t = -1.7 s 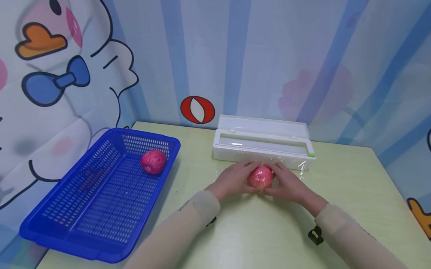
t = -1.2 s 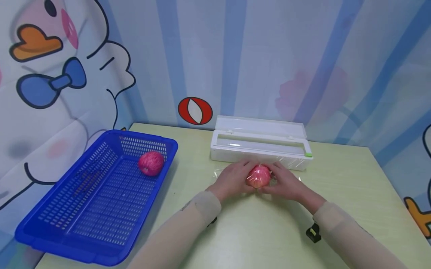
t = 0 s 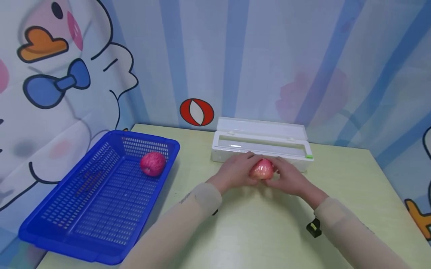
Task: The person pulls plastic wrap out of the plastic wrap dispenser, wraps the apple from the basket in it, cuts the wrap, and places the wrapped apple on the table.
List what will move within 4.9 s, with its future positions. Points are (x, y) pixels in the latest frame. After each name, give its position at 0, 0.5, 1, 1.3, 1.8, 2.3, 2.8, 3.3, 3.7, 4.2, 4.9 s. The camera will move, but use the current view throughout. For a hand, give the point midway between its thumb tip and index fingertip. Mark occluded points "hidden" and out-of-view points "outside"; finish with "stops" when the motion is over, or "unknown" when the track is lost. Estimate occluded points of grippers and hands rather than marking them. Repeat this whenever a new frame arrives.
red apple: (262, 170) (262, 168) (263, 166) (263, 166) (263, 164) (265, 162) (264, 161) (265, 158) (265, 156) stops
clear plastic wrap sheet: (263, 163) (262, 162) (263, 161) (263, 161) (264, 161) (265, 158) (264, 157) (265, 154) stops
left hand: (258, 168) (258, 167) (258, 165) (258, 163) (259, 161) (259, 158) (260, 158) (260, 156) (261, 155) (262, 155) (259, 151)
right hand: (258, 167) (259, 167) (261, 165) (261, 163) (261, 160) (263, 155) (264, 154) (268, 158) (265, 156) (265, 155) (262, 152)

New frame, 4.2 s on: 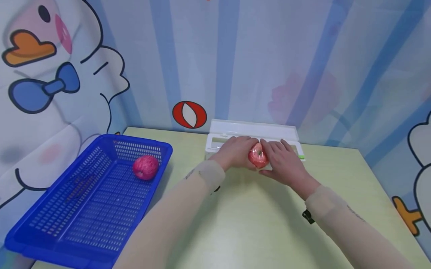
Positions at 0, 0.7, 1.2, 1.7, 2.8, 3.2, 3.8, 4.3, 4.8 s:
red apple: (259, 155) (257, 154) (259, 150) (262, 137) (268, 111) (270, 103) (273, 98) (275, 107) (277, 110)
clear plastic wrap sheet: (259, 152) (257, 151) (259, 148) (262, 140) (266, 122) (267, 117) (269, 115) (271, 122) (272, 126)
left hand: (255, 156) (251, 151) (253, 148) (256, 139) (262, 115) (264, 108) (266, 104) (268, 113) (269, 116)
right hand: (258, 156) (255, 153) (255, 149) (257, 140) (262, 117) (265, 109) (267, 105) (269, 113) (270, 117)

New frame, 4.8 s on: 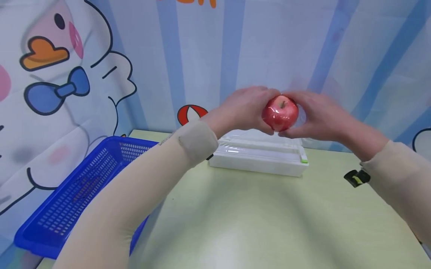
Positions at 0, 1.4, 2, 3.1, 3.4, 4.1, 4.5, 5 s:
red apple: (280, 114) (265, 197) (260, 202) (258, 197) (258, 194) (258, 186) (259, 184) (259, 180)
clear plastic wrap sheet: (275, 129) (262, 176) (259, 177) (258, 179) (258, 179) (259, 177) stops
left hand: (273, 120) (258, 195) (253, 200) (253, 190) (251, 191) (252, 186) (255, 181) (256, 179)
right hand: (273, 121) (260, 195) (257, 199) (257, 195) (256, 192) (258, 185) (258, 182) (257, 179)

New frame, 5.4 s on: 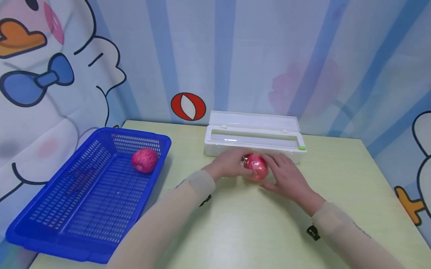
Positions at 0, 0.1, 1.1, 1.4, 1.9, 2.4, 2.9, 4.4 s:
red apple: (256, 167) (256, 167) (260, 161) (262, 156) (263, 142) (266, 122) (269, 115) (256, 169)
clear plastic wrap sheet: (256, 163) (256, 162) (260, 157) (264, 153) (267, 142) (270, 124) (272, 117) (259, 166)
left hand: (254, 163) (254, 162) (252, 159) (254, 155) (255, 145) (258, 128) (261, 121) (253, 166)
right hand: (256, 167) (255, 166) (257, 159) (260, 154) (261, 142) (265, 125) (267, 118) (254, 167)

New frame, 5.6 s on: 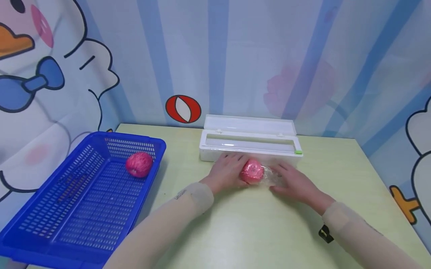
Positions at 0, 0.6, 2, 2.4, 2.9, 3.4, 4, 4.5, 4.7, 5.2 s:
left hand: (247, 169) (243, 169) (230, 163) (250, 153) (280, 148) (289, 148) (291, 151) (289, 149) (289, 150) (285, 148)
right hand: (265, 174) (272, 172) (285, 166) (294, 154) (289, 150) stops

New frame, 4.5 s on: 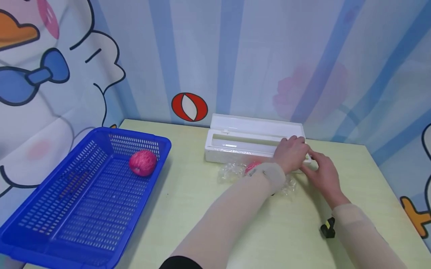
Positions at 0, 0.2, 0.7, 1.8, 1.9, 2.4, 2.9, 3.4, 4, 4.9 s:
clear plastic wrap sheet: (234, 173) (234, 173) (234, 173) (234, 173) (234, 173) (234, 173) (234, 173) (234, 173) (234, 173) (264, 172)
green cutter slider: (306, 155) (306, 155) (303, 156) (243, 148) (235, 147) (214, 144) stops
left hand: (298, 153) (298, 153) (294, 152) (238, 148) (233, 147) (215, 145) (209, 144) (242, 152) (249, 153) (254, 156)
right hand: (297, 156) (297, 155) (296, 155) (293, 153) (294, 153) (293, 153) (293, 153) (294, 153) (287, 166) (270, 166)

